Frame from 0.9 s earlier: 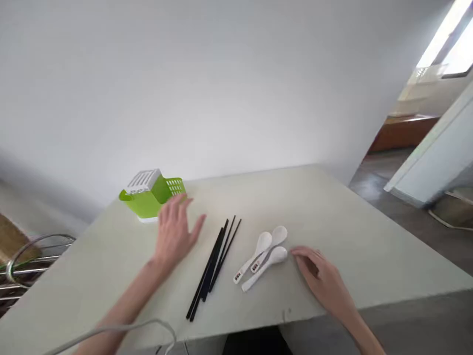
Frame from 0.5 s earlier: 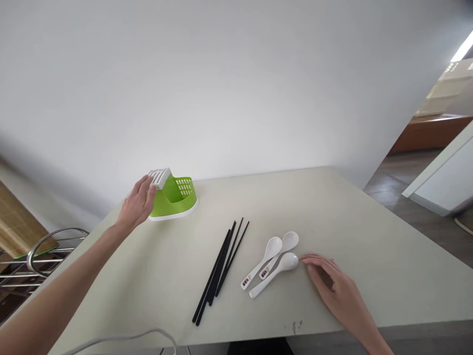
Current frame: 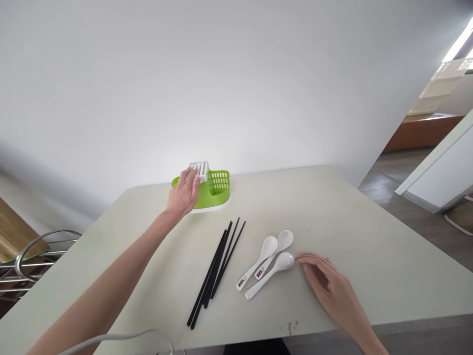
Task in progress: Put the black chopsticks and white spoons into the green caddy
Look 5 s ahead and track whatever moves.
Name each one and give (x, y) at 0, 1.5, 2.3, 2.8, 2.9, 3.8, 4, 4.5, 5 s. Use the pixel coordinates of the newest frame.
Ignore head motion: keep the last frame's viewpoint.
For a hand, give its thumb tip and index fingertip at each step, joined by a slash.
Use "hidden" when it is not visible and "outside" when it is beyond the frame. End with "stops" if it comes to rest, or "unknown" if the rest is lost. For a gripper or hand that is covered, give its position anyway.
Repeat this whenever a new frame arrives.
green utensil caddy: (205, 192) (249, 198) stops
pair of black chopsticks: (226, 259) (226, 259) (226, 259) (233, 264) (232, 259) (221, 252) (224, 252) (186, 195) (210, 174)
left hand: (198, 178)/(198, 170) (201, 277)/(200, 271) (231, 260)/(228, 258) (230, 257)/(233, 262) (233, 253)/(231, 265) (222, 242)/(224, 254) (226, 245)/(226, 258) (185, 189)/(187, 198) (219, 171)/(214, 182)
right hand: (305, 266)/(298, 264) (309, 267)/(301, 263) (309, 266)/(301, 262) (308, 266)/(301, 263) (309, 266)/(302, 262) (247, 284)/(236, 282) (251, 285)/(238, 278) (290, 268)/(275, 258) (319, 261)/(310, 256)

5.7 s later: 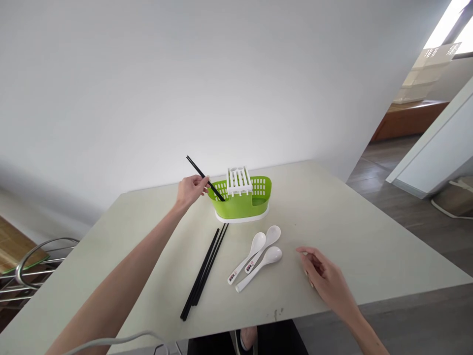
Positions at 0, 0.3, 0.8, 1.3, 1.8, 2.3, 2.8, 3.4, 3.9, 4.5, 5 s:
pair of black chopsticks: (206, 179) (211, 181) (218, 179) stops
pair of black chopsticks: (200, 274) (200, 274) (200, 274) (200, 274) (200, 274) (200, 274) (203, 272) (191, 267) (185, 255) (202, 235) (215, 239)
left hand: (214, 176)/(207, 187) (215, 178)/(209, 186) (223, 178)/(216, 183) (224, 179)/(217, 182) (218, 173)/(213, 174) (208, 244)/(202, 249) (203, 265)/(196, 269) (190, 265)/(190, 270) (176, 264)/(182, 266) (202, 236)/(203, 233) (214, 237)/(214, 240)
right hand: (302, 255)/(296, 253) (301, 255)/(295, 253) (300, 255)/(296, 254) (301, 256)/(296, 253) (301, 256)/(298, 254) (302, 256)/(297, 253) (303, 257)/(298, 252) (302, 256)/(297, 251) (302, 255)/(296, 250) (263, 269)/(253, 258) (240, 268)/(229, 274)

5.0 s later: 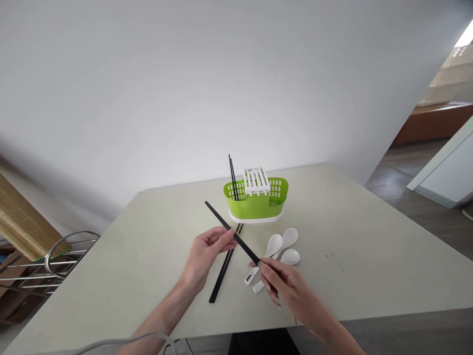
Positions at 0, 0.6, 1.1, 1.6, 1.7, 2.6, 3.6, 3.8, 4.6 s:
pair of black chopsticks: (234, 235) (194, 168) (226, 179) stops
pair of black chopsticks: (225, 264) (225, 264) (225, 264) (225, 264) (225, 264) (217, 258) (199, 174) (206, 169) (224, 181)
left hand: (234, 232)/(233, 235) (189, 163)/(187, 167) (231, 176)/(224, 180) (233, 178)/(226, 180) (231, 178)/(225, 179) (213, 257)/(214, 264) (203, 171)/(199, 176) (208, 166)/(202, 168) (232, 185)/(223, 185)
right hand: (262, 263)/(248, 270) (325, 257)/(315, 256) (325, 259)/(319, 259) (325, 258)/(320, 258) (326, 258)/(321, 257) (325, 261)/(323, 260) (324, 260)/(319, 260) stops

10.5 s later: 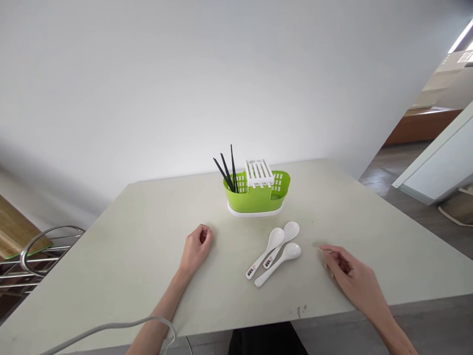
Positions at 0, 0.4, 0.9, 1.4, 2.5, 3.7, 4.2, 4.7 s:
white soup spoon: (267, 251) (267, 251) (267, 251) (267, 251) (267, 251) (259, 252) (239, 161) (230, 173)
right hand: (325, 254)/(321, 253) (325, 254)/(321, 253) (325, 254)/(321, 253) (325, 255)/(321, 254) (321, 254)/(318, 248) (268, 224)/(269, 229) (252, 135)/(252, 138) (236, 174)/(226, 174)

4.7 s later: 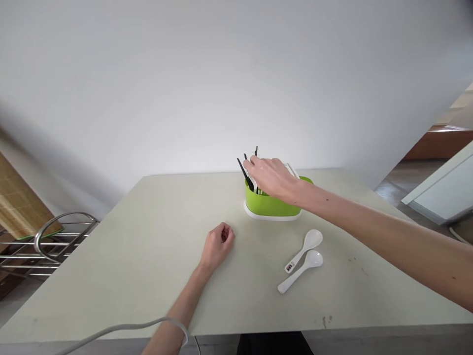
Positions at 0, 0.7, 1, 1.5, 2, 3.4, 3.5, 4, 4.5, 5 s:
white soup spoon: (262, 170) (247, 181) stops
white soup spoon: (304, 249) (304, 249) (304, 249) (304, 249) (302, 250) (260, 185) stops
white soup spoon: (302, 269) (302, 269) (302, 269) (302, 269) (302, 269) (302, 269) (302, 269) (302, 269) (302, 269) (291, 270)
right hand: (264, 173)/(252, 173) (269, 188)/(266, 190) (307, 216)/(305, 221) (322, 234)/(320, 229) (309, 230)/(313, 237) (263, 179)/(263, 183) (260, 182)/(260, 186) (279, 206)/(274, 206) (314, 254)/(317, 254) (309, 275)/(304, 262)

